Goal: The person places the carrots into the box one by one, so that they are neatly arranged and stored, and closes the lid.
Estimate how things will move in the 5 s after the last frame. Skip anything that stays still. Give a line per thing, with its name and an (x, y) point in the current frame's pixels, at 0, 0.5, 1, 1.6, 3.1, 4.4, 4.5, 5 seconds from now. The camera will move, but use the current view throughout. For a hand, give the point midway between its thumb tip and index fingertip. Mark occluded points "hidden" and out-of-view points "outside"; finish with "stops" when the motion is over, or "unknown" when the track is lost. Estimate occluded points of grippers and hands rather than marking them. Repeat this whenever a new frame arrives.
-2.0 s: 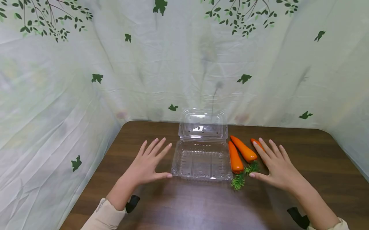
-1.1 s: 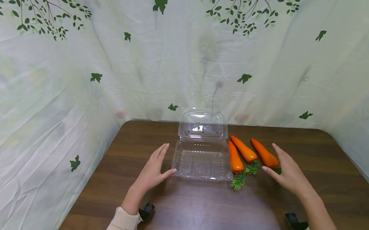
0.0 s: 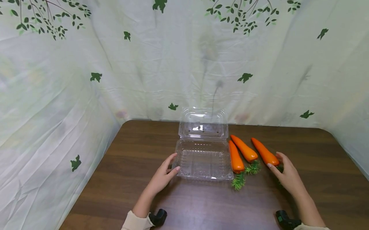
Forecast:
orange carrot with green top: (266, 153) (267, 152) (271, 150) (271, 146) (224, 138) (200, 149) stops
right hand: (267, 157) (268, 159) (274, 157) (275, 152) (233, 143) (204, 148) stops

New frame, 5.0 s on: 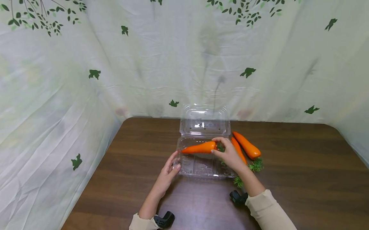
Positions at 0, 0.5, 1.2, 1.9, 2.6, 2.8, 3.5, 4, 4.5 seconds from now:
right hand: (206, 146) (208, 145) (209, 144) (216, 138) (233, 141) (238, 142) (250, 147) stops

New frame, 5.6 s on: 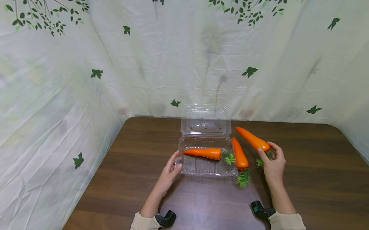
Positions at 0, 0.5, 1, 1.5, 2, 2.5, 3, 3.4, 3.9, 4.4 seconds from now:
orange carrot with green top: (254, 140) (252, 138) (243, 136) (225, 137) (208, 144) (204, 151) (203, 155) stops
right hand: (258, 145) (257, 144) (251, 142) (233, 140) (216, 144) (210, 147) (208, 150) (208, 149) (207, 149) (209, 153)

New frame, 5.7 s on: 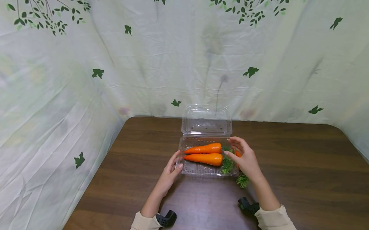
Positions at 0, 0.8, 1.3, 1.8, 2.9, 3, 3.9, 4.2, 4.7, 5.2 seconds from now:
orange carrot with green top: (238, 153) (238, 153) (240, 155) (240, 154) (251, 139) (250, 135) (224, 124) (218, 131) (210, 144) (206, 153)
right hand: (222, 145) (242, 152) (239, 156) (238, 158) (249, 146) (247, 144) (222, 134) (218, 140) (212, 152) (209, 158)

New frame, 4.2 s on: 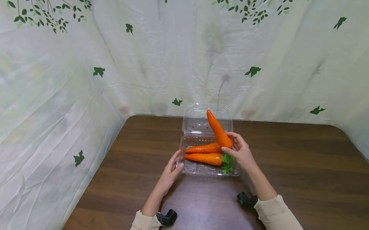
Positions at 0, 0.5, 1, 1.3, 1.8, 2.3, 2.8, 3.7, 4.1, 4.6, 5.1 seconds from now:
orange carrot with green top: (220, 131) (212, 144) (207, 153) (205, 160) (204, 164) (205, 167) stops
left hand: (177, 157) (177, 157) (177, 157) (177, 157) (177, 158) (177, 157) (176, 157) (167, 137) (173, 125) (180, 125) (180, 120)
right hand: (219, 140) (213, 152) (210, 158) (210, 162) (208, 163) (207, 164) (215, 149) (232, 127) (229, 125) (226, 126) (227, 122)

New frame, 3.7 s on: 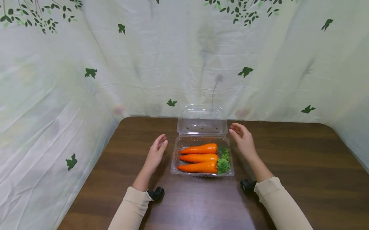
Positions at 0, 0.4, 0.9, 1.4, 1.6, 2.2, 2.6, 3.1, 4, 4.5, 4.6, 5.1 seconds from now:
clear plastic box with hinged lid: (202, 143) (202, 143) (202, 143) (202, 141) (202, 140) (202, 142) (202, 146) (202, 152) (202, 154) stops
left hand: (161, 137) (167, 126) (174, 125) (174, 121) (174, 119) (171, 120) (170, 127) (168, 137) (168, 149) (169, 155) (170, 156) (169, 159)
right hand: (226, 127) (223, 125) (220, 126) (221, 122) (221, 120) (223, 121) (224, 128) (225, 138) (225, 152) (224, 158) stops

